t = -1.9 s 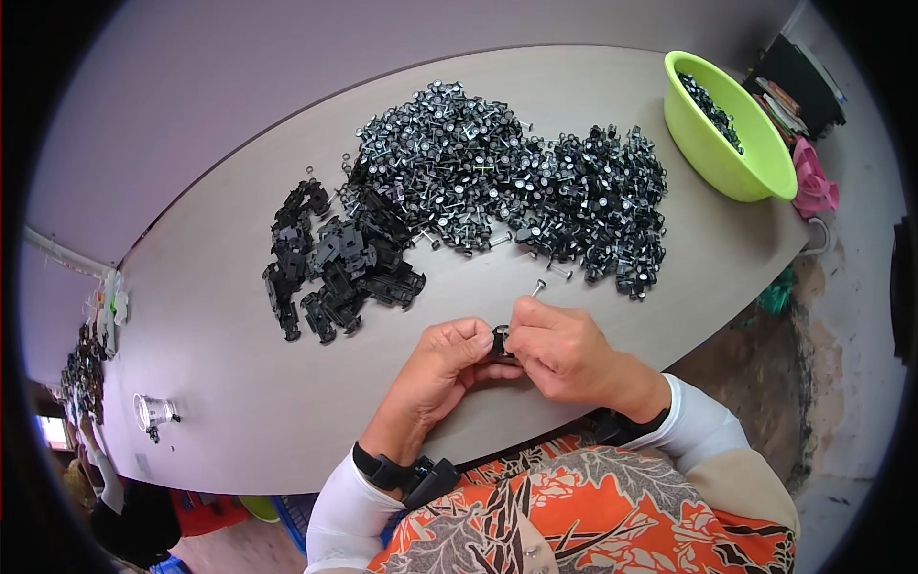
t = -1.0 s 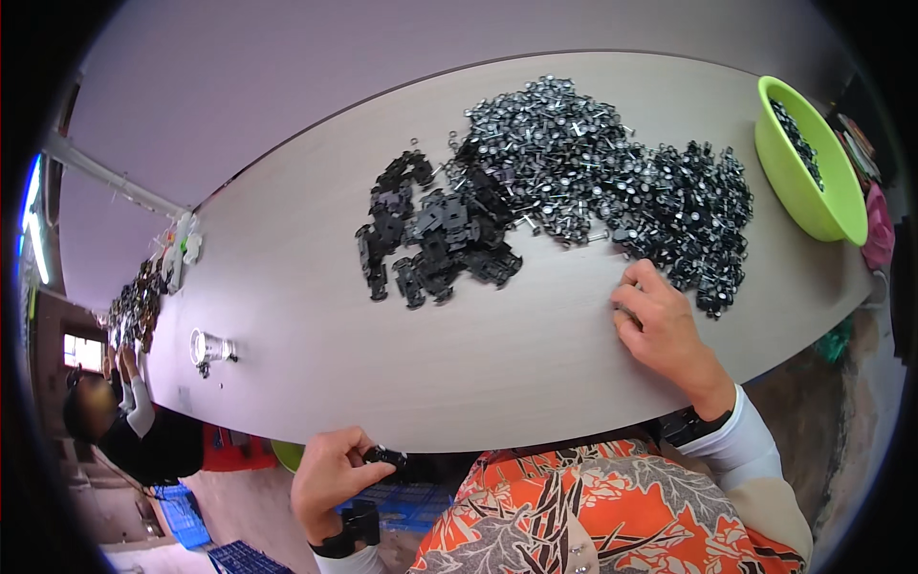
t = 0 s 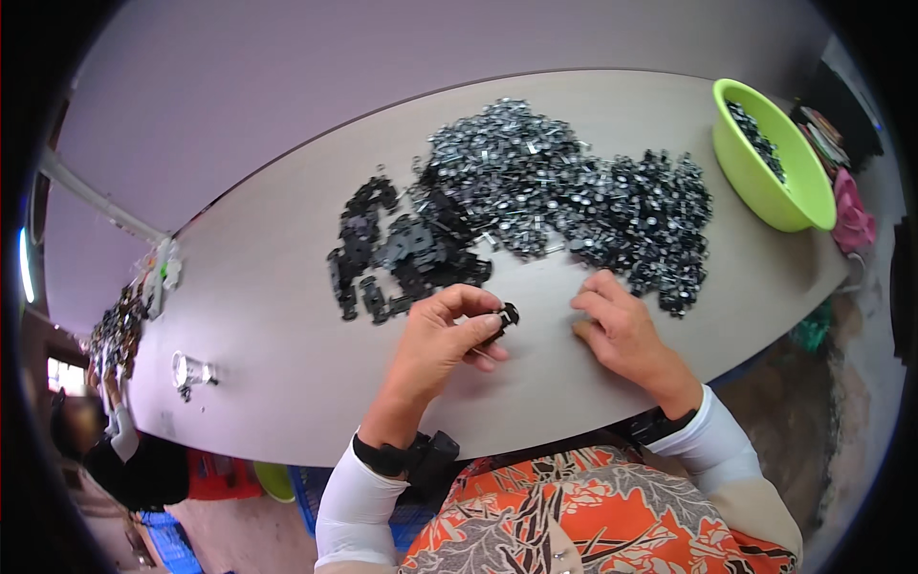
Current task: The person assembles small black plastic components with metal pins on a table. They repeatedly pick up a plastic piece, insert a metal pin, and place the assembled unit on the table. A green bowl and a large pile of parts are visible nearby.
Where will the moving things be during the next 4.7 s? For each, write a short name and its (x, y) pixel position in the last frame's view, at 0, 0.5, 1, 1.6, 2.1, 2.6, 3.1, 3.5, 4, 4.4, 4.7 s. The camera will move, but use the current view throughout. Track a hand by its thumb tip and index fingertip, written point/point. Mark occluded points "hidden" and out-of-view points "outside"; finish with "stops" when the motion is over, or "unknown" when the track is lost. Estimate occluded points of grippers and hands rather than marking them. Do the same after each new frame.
black plastic toy car chassis: (495, 323) (543, 342) (545, 347) (544, 344) (548, 347) (531, 343) (536, 342) (542, 342) (504, 367) (351, 478) hidden
small black gearbox with wheels: hidden hidden hidden hidden (615, 324) (572, 348) (546, 341) (547, 341) hidden hidden hidden
left hand: (495, 317)/(494, 306) (543, 322)/(549, 336) (545, 323)/(553, 336) (542, 325)/(550, 327) (543, 330)/(553, 331) (519, 305)/(540, 327) (529, 316)/(546, 334) (532, 322)/(540, 347) (524, 375)/(506, 373) (355, 480)/(333, 477) (337, 461)/(331, 461)
right hand: (581, 326)/(579, 311) (568, 354)/(566, 333) (570, 360)/(571, 346) (640, 311)/(634, 291) (619, 327)/(614, 313) (587, 350)/(586, 344) (566, 355)/(558, 349) (566, 351)/(557, 350) (533, 390)/(520, 374) (622, 296)/(623, 297) (591, 317)/(593, 316)

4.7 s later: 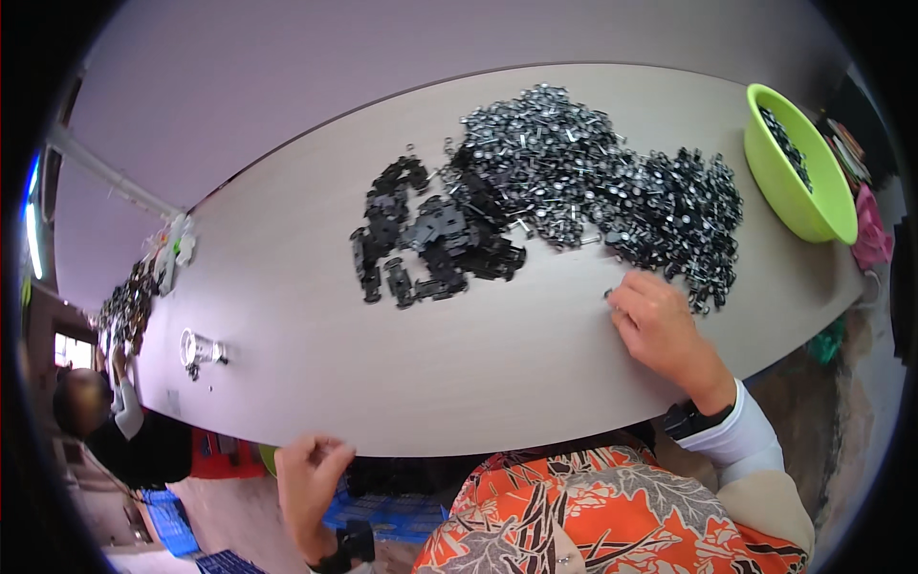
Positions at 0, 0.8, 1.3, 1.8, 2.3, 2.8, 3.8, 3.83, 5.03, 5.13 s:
black plastic toy car chassis: hidden (440, 291) (556, 303) (560, 313) (569, 323) (572, 352) (578, 334) (578, 331) (578, 343) (578, 343)
metal axle with two wheels: hidden hidden (610, 324) (611, 327) (613, 329) (592, 348) (590, 331) (590, 328) hidden hidden
small black gearbox with wheels: (662, 309) (662, 309) (662, 309) (662, 309) (662, 309) (662, 309) (662, 309) (611, 362) (587, 341) (586, 340)
left hand: (349, 450)/(343, 450) (459, 294)/(444, 288) (556, 315)/(553, 303) (560, 322)/(558, 315) (570, 330)/(567, 323) (574, 333)/(578, 338) (567, 322)/(575, 313) (566, 321)/(574, 310) (571, 331)/(566, 342) (573, 335)/(564, 343)
right hand: (619, 312)/(621, 310) (604, 327)/(597, 314) (622, 335)/(609, 316) (611, 350)/(604, 338) (615, 343)/(609, 317) (596, 361)/(583, 336) (632, 364)/(622, 358) (622, 383)/(612, 380) (599, 350)/(598, 350) (597, 353)/(595, 351)

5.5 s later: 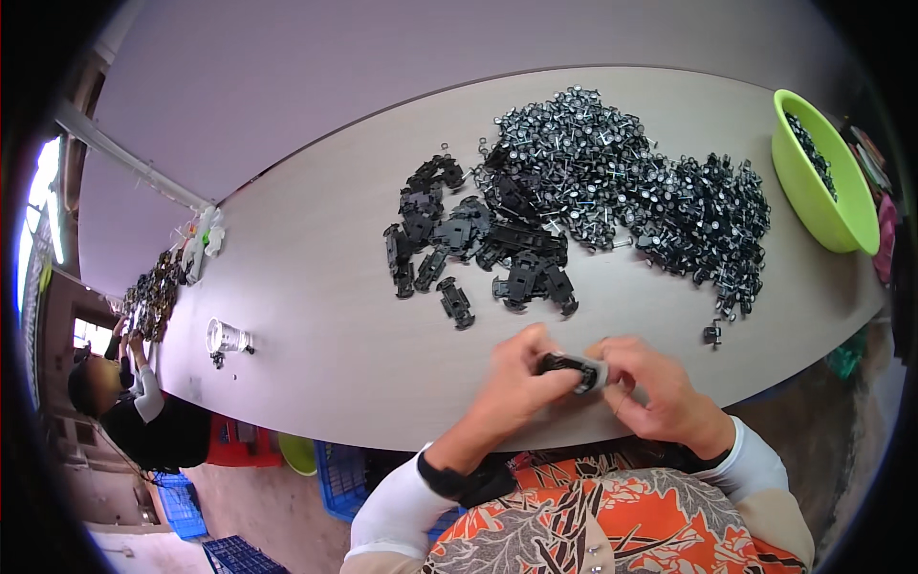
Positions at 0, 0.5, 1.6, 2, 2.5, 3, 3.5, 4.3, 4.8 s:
black plastic toy car chassis: (569, 372) (346, 457) hidden hidden hidden hidden hidden hidden hidden
black plastic toy car chassis: (455, 301) (455, 301) (567, 324) (544, 287) (580, 302) (586, 310) (611, 333) (602, 339) (598, 338)
metal axle with two wheels: (622, 243) (622, 243) (622, 243) (624, 269) (624, 303) (630, 318) (627, 324) (617, 338) (614, 341)
left hand: (576, 372)/(557, 363) (339, 459)/(332, 462) (581, 336)/(582, 322) (554, 292)/(558, 283) (586, 316)/(585, 296) (592, 322)/(587, 309) (611, 342)/(609, 332) (601, 313)/(601, 329) (598, 309)/(600, 324)
right hand: (611, 382)/(602, 355) (743, 320)/(744, 307) (662, 270)/(661, 269) (617, 252)/(614, 248) (631, 311)/(631, 300) (631, 331)/(622, 309) (630, 343)/(636, 312) (620, 351)/(620, 326) (617, 355)/(621, 341)

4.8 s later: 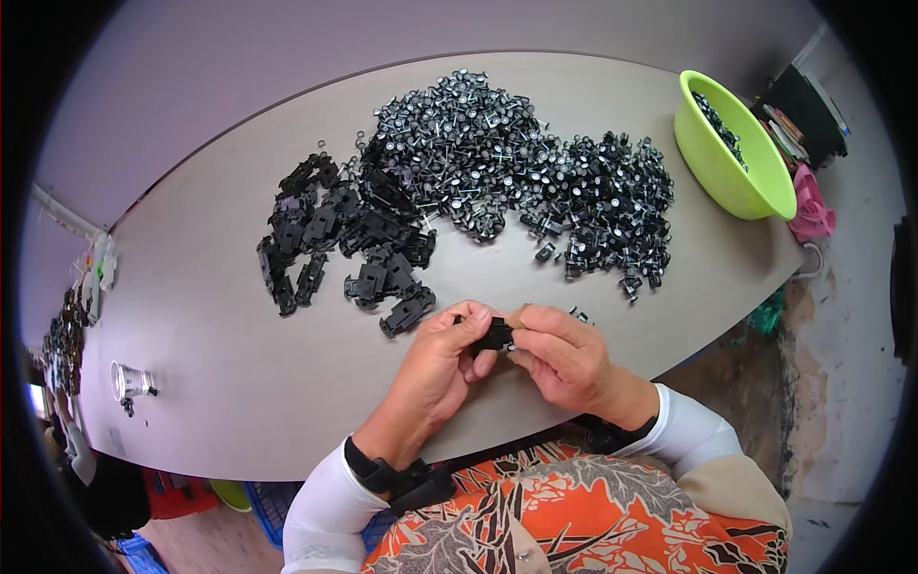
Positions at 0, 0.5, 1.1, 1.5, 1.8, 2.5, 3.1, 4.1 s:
black plastic toy car chassis: (492, 336) (491, 331) (506, 342) (512, 342) (508, 343) (347, 447) hidden hidden
black plastic toy car chassis: (407, 311) (407, 311) (407, 311) (407, 311) (407, 311) (407, 311) (418, 304) (476, 306)
small black gearbox with wheels: (578, 316) (578, 316) (526, 343) (518, 341) (513, 341) hidden hidden hidden
left hand: (487, 305)/(492, 321) (481, 309)/(488, 317) (489, 318)/(525, 329) (500, 323)/(500, 342) (502, 329)/(495, 343) (357, 447)/(333, 440) (409, 333)/(407, 307) (473, 312)/(469, 302)
right hand: (516, 350)/(517, 336) (595, 309)/(595, 289) (533, 344)/(529, 329) (538, 349)/(533, 341) (522, 356)/(522, 351) (548, 269)/(538, 266) (500, 240)/(485, 233) (544, 312)/(536, 301)

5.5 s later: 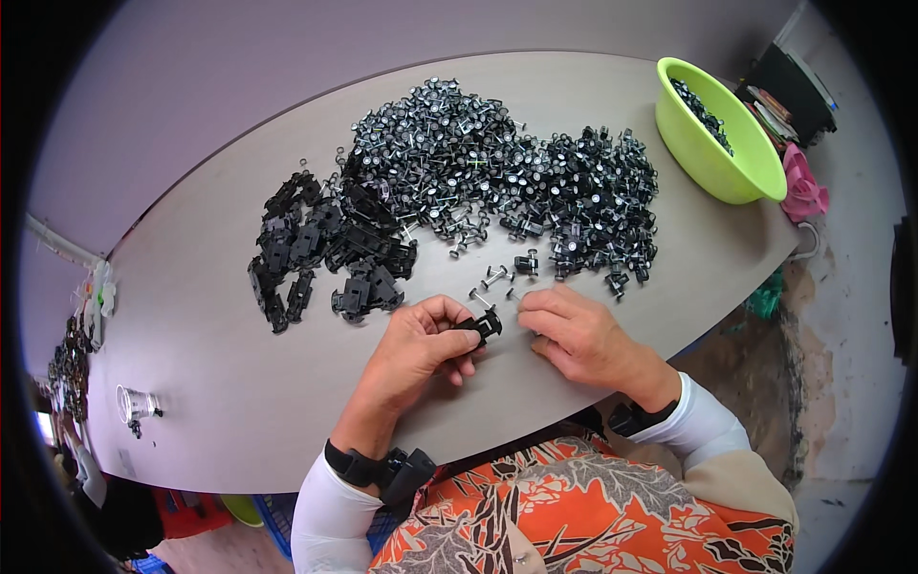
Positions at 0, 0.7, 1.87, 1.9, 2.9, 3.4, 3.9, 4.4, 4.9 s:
black plastic toy car chassis: (479, 327) (484, 335) (487, 343) (486, 342) (489, 344) (454, 394) (319, 515) hidden hidden
metal axle with two wheels: hidden (524, 333) (500, 342) (499, 340) hidden hidden hidden hidden hidden
small black gearbox with wheels: (526, 264) (526, 264) hidden hidden (498, 342) hidden hidden hidden hidden
left hand: (476, 334)/(473, 327) (483, 340)/(480, 335) (481, 320)/(488, 323) (478, 317)/(487, 322) (478, 328)/(485, 346) (475, 399)/(449, 396) (312, 516)/(308, 514) (369, 326)/(352, 304) (382, 291)/(370, 261)
right hand: (541, 343)/(524, 324) (533, 346)/(521, 322) (534, 264)/(520, 254) (534, 265)/(520, 255) (518, 349)/(513, 352) (497, 404)/(478, 396) (565, 269)/(553, 243) (563, 275)/(554, 273) (537, 265)/(515, 260)

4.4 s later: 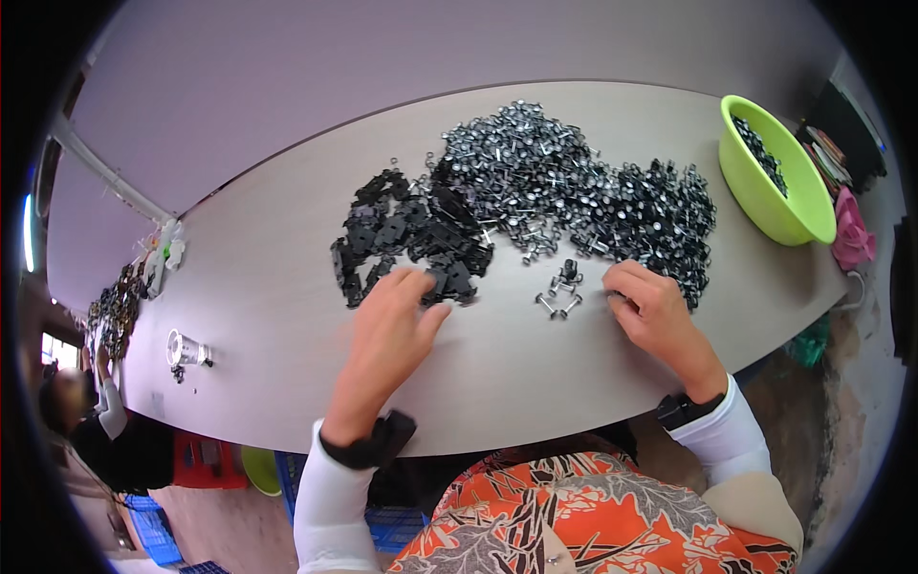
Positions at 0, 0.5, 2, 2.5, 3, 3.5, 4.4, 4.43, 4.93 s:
black plastic toy car chassis: hidden hidden (531, 321) (538, 351) (546, 363) (542, 348) (546, 363) (546, 364) (527, 379)
metal axle with two wheels: (568, 306) (568, 306) (558, 294) (554, 344) (560, 359) (555, 341) hidden hidden hidden
small black gearbox with wheels: (569, 273) (569, 273) (569, 273) (569, 273) (569, 273) (583, 312) (552, 360) (552, 360) (515, 370)
left hand: (439, 314)/(426, 292) (456, 284)/(449, 256) (531, 328)/(528, 323) (544, 332)/(539, 340) (545, 339)/(544, 354) (539, 324)/(543, 344) (538, 347)/(544, 365) (539, 348)/(544, 366) (534, 379)/(513, 376)
right hand: (619, 292)/(612, 289) (597, 282)/(578, 274) (585, 325)/(573, 311) (558, 365)/(554, 349) (548, 379)/(550, 341) (600, 323)/(592, 316) (567, 375)/(565, 372) (566, 377)/(565, 373) (556, 389)/(541, 368)

